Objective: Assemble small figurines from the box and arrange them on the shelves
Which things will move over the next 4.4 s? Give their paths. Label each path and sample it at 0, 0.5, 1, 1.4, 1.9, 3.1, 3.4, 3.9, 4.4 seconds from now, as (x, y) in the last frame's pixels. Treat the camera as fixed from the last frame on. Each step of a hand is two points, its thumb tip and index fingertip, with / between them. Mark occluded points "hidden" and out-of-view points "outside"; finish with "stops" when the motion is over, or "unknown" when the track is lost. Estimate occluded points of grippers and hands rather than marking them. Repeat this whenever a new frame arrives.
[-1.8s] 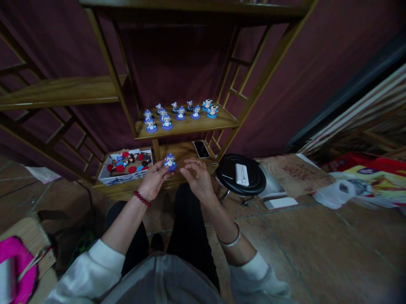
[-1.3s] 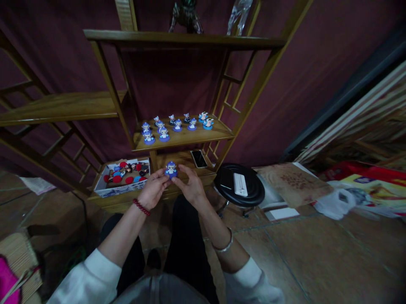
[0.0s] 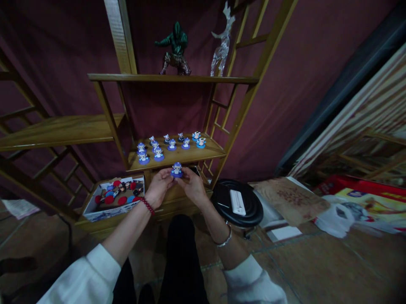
purple-hatted figurine on purple base: (177, 170) (180, 159) (180, 153) (178, 151) stops
left hand: (175, 177)/(175, 170) (179, 171)/(180, 161) (179, 169)/(179, 156) (177, 169)/(178, 156) (176, 167)/(177, 156) (172, 168)/(177, 156) stops
right hand: (177, 179)/(178, 169) (180, 167)/(181, 159) (181, 160)/(182, 152) (179, 157)/(179, 150) stops

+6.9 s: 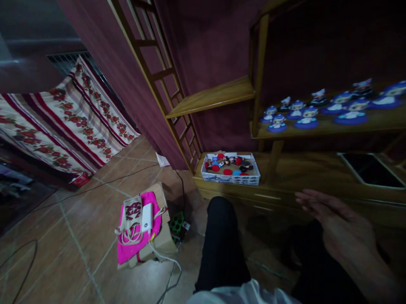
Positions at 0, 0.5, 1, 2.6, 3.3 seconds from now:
right hand: (304, 202)/(305, 198) (280, 190)/(283, 191) unknown

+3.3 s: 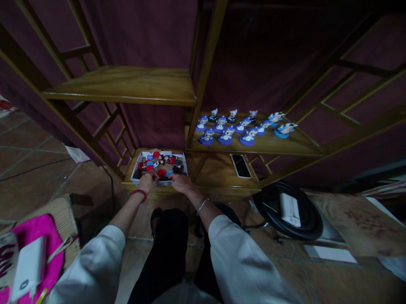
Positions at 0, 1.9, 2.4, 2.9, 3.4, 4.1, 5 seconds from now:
right hand: (173, 181)/(168, 178) (168, 175)/(171, 181) (169, 175)/(171, 181) (169, 174)/(171, 181) (169, 175)/(171, 181) (169, 176)/(169, 180) (170, 172)/(170, 172)

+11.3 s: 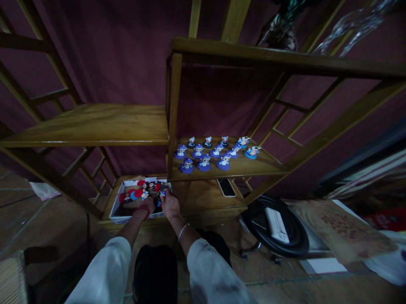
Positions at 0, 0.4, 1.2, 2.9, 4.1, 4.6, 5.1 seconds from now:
small white and purple figurine: (163, 193) (163, 193) (162, 193) (164, 196) (181, 224) (204, 264) (213, 283)
round light blue base: hidden hidden hidden hidden (167, 236) (184, 273) (193, 287)
right hand: (163, 196)/(163, 193) (163, 197)/(164, 192) (162, 196)/(164, 192) (163, 199)/(163, 192) (180, 231)/(179, 219) (203, 273)/(201, 249) (214, 300)/(211, 263)

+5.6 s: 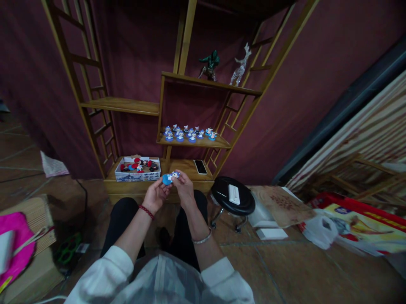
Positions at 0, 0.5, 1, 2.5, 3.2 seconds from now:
small white and purple figurine: (174, 175) (174, 173) (172, 174) (172, 168) (172, 165)
left hand: (163, 179)/(167, 178) (164, 176)/(167, 176) (163, 176)/(166, 177) (163, 172)/(166, 173) (163, 170)/(165, 170)
right hand: (173, 178)/(175, 171) (172, 175)/(174, 169) (171, 177)/(173, 169) (171, 172)/(169, 167) (171, 168)/(166, 164)

